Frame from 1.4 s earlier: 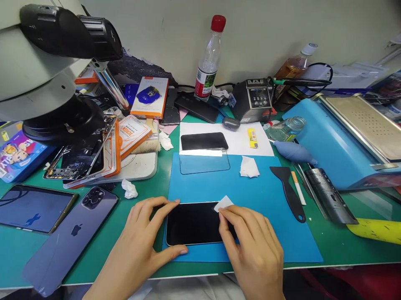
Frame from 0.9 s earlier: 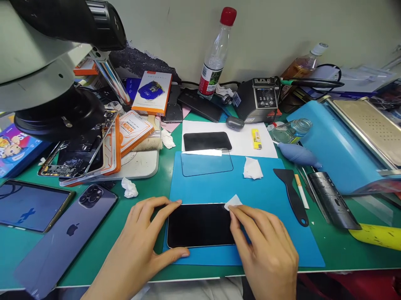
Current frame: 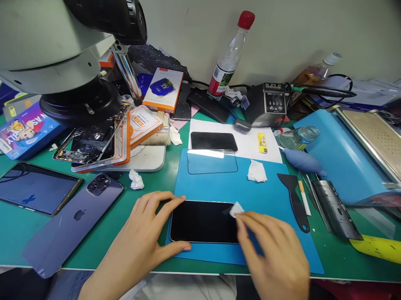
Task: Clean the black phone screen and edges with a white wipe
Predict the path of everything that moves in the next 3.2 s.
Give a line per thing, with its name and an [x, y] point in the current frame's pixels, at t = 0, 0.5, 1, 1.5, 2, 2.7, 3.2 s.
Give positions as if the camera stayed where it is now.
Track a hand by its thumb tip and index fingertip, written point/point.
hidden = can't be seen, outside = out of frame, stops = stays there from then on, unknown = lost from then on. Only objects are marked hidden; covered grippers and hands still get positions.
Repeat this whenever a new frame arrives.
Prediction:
white square wipe: [237, 211] [231, 231] [228, 222] [200, 230] [192, 232] [178, 229] [270, 251]
left hand: [187, 237]/[184, 198] [188, 240]/[185, 198] [185, 237]/[184, 199] [181, 235]/[185, 199] [173, 232]/[188, 195] [156, 225]/[179, 191] [161, 219]/[180, 194]
right hand: [240, 223]/[235, 218] [233, 250]/[227, 239] [219, 254]/[225, 230] [182, 275]/[196, 235] [187, 270]/[185, 241] [181, 254]/[174, 235] [280, 249]/[281, 230]

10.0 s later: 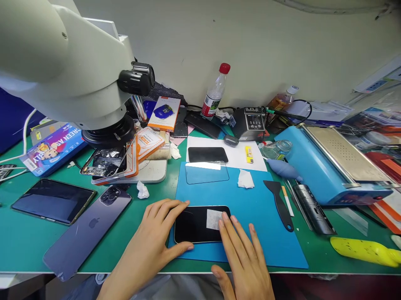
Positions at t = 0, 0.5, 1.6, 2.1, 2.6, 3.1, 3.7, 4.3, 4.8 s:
white square wipe: [216, 220] [213, 221] [208, 211] [185, 227] [209, 219] [217, 230] [211, 226] [182, 235] [222, 234]
left hand: [187, 237]/[189, 203] [186, 236]/[189, 203] [175, 236]/[179, 200] [173, 237]/[179, 200] [176, 245]/[181, 204] [169, 235]/[182, 207] [173, 237]/[182, 206] [163, 232]/[180, 206] [199, 242]/[208, 208]
right hand: [209, 263]/[218, 223] [199, 269]/[212, 228] [188, 250]/[198, 219] [174, 258]/[179, 224] [193, 260]/[197, 229] [210, 264]/[217, 236] [201, 262]/[203, 233] [178, 266]/[178, 240] [232, 250]/[221, 239]

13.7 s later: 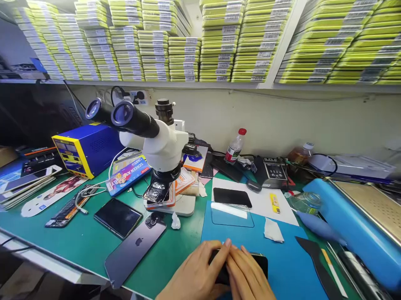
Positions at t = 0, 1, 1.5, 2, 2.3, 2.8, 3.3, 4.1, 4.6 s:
black-screen phone with silver edges: [239, 268] [240, 281] [236, 284] [235, 281] [233, 282] [240, 287] [239, 279] [241, 270] [259, 292]
white square wipe: hidden [276, 280] [272, 282] [270, 280] [261, 280] [241, 277] [225, 269] [274, 286] [275, 286]
left hand: [221, 287]/[230, 240] [224, 284]/[229, 276] [222, 287]/[224, 285] [224, 284]/[225, 285] [224, 284]/[224, 284] [224, 285]/[223, 285] [224, 284]/[223, 277] [250, 278]/[245, 268] [269, 297]/[268, 290]

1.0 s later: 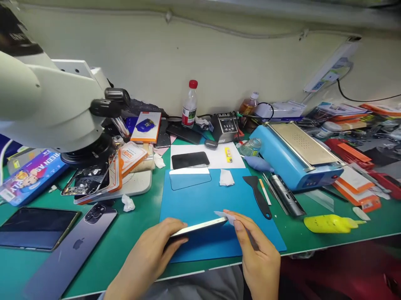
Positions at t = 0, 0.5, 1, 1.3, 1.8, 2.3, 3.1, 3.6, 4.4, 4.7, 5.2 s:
black-screen phone with silver edges: [197, 229] [194, 232] [192, 231] [190, 233] [196, 234] [196, 227] [189, 228] [207, 238] [205, 237] [160, 218] [193, 220]
white square wipe: [226, 217] [223, 219] [221, 218] [214, 222] [196, 227] [180, 227] [225, 220] [224, 222] [222, 227] [239, 220] [239, 220]
left hand: [183, 238]/[187, 230] [182, 240]/[182, 239] [182, 238]/[182, 239] [182, 238]/[182, 238] [182, 239]/[181, 239] [183, 237]/[182, 232] [198, 231]/[193, 224] [215, 239]/[215, 233] [210, 232]/[210, 236] [155, 208]/[144, 203] [176, 223]/[168, 197]
right hand: [235, 222]/[225, 216] [230, 232]/[223, 223] [227, 232]/[218, 224] [224, 231]/[213, 222] [202, 247]/[188, 234] [189, 245]/[172, 234] [231, 217]/[227, 212] unknown

